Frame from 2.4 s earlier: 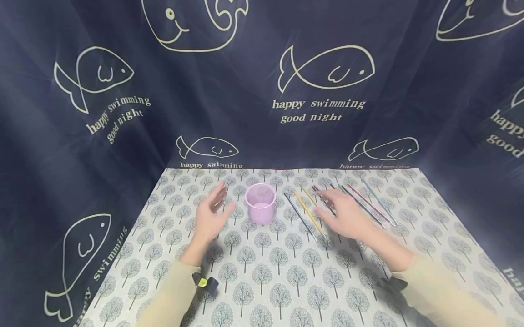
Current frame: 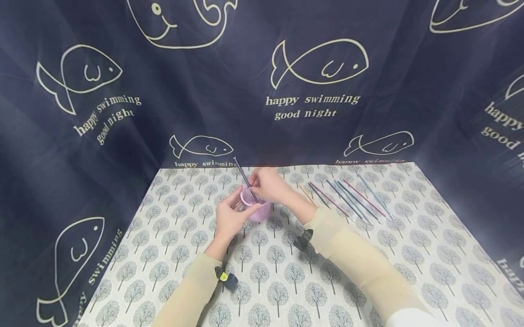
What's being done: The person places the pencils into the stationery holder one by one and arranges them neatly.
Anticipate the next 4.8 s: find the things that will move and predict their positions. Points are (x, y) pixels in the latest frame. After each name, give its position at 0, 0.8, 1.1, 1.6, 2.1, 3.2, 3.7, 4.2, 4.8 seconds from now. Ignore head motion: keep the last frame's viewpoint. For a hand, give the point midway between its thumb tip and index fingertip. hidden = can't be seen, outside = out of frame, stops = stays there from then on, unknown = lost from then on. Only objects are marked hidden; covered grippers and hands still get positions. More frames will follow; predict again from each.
light yellow pencil: (300, 208) (300, 208) (300, 208) (300, 208) (300, 208) (297, 179) (278, 153) (258, 159) (248, 179)
right hand: (255, 187) (254, 193) (254, 194) (273, 174) (304, 190) (301, 177) (283, 156) (263, 161) (254, 180)

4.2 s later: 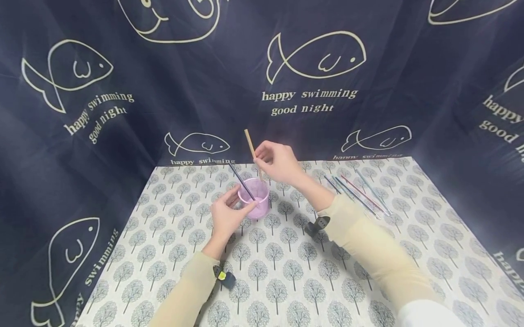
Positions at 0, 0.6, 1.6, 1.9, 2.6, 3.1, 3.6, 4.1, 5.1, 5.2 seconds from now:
light yellow pencil: (254, 156) (244, 177) (242, 181) stops
orange-yellow pencil: (306, 196) (306, 196) (306, 196) (306, 196) (308, 198) (301, 182) (272, 145) (253, 159) (243, 179) (244, 180)
right hand: (260, 158) (251, 178) (275, 164) (301, 173) (316, 199) (306, 176) (279, 144) (259, 159) (251, 182) (252, 181)

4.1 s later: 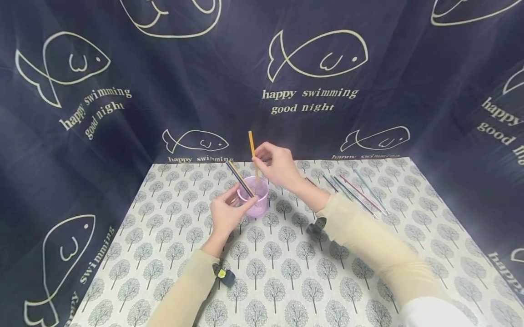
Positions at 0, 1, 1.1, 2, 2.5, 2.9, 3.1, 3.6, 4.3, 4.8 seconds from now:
orange-yellow pencil: (255, 158) (243, 178) stops
dark gray pencil: (320, 196) (320, 196) (320, 196) (320, 196) (320, 196) (320, 195) (320, 194) (317, 189) (273, 146) (251, 167)
right hand: (259, 157) (250, 180) (252, 179) (302, 160) (320, 179) (322, 190) (323, 194) (320, 188) (279, 148) (256, 168)

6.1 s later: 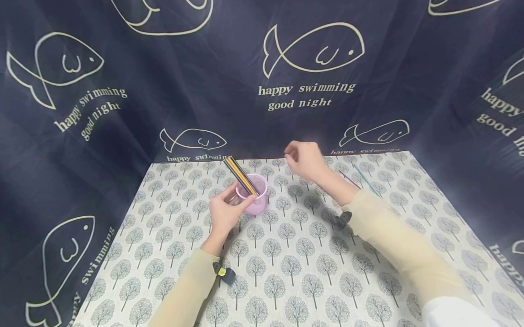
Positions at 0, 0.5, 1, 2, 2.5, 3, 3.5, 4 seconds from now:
dark red pencil: (322, 190) (322, 190) (323, 189) (282, 143) (255, 165) (250, 169) (247, 172) (246, 173)
right hand: (291, 155) (319, 165) (324, 182) (288, 143) (260, 162) (255, 167) stops

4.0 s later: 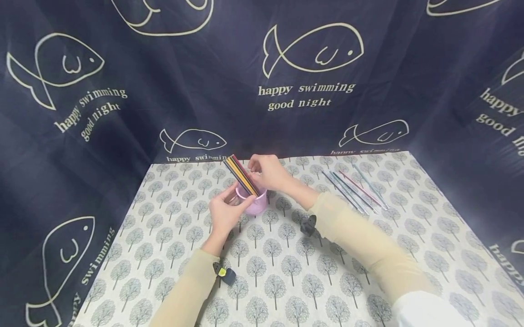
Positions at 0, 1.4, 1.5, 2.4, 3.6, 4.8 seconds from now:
slate blue pencil: (339, 190) (337, 185) (337, 184) (292, 153) (246, 178) (246, 177)
right hand: (255, 171) (346, 185) (347, 185) (299, 152) (251, 179) (255, 177)

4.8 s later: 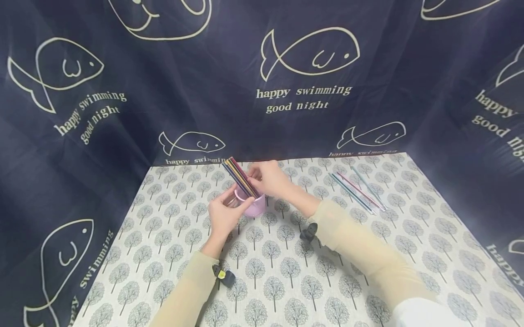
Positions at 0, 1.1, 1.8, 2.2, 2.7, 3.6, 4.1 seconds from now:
teal pencil: (350, 193) (342, 184) (343, 183) (329, 167) (292, 139) (254, 159) (249, 171)
right hand: (254, 178) (350, 186) (351, 189) (335, 166) (299, 143) (260, 160) (255, 174)

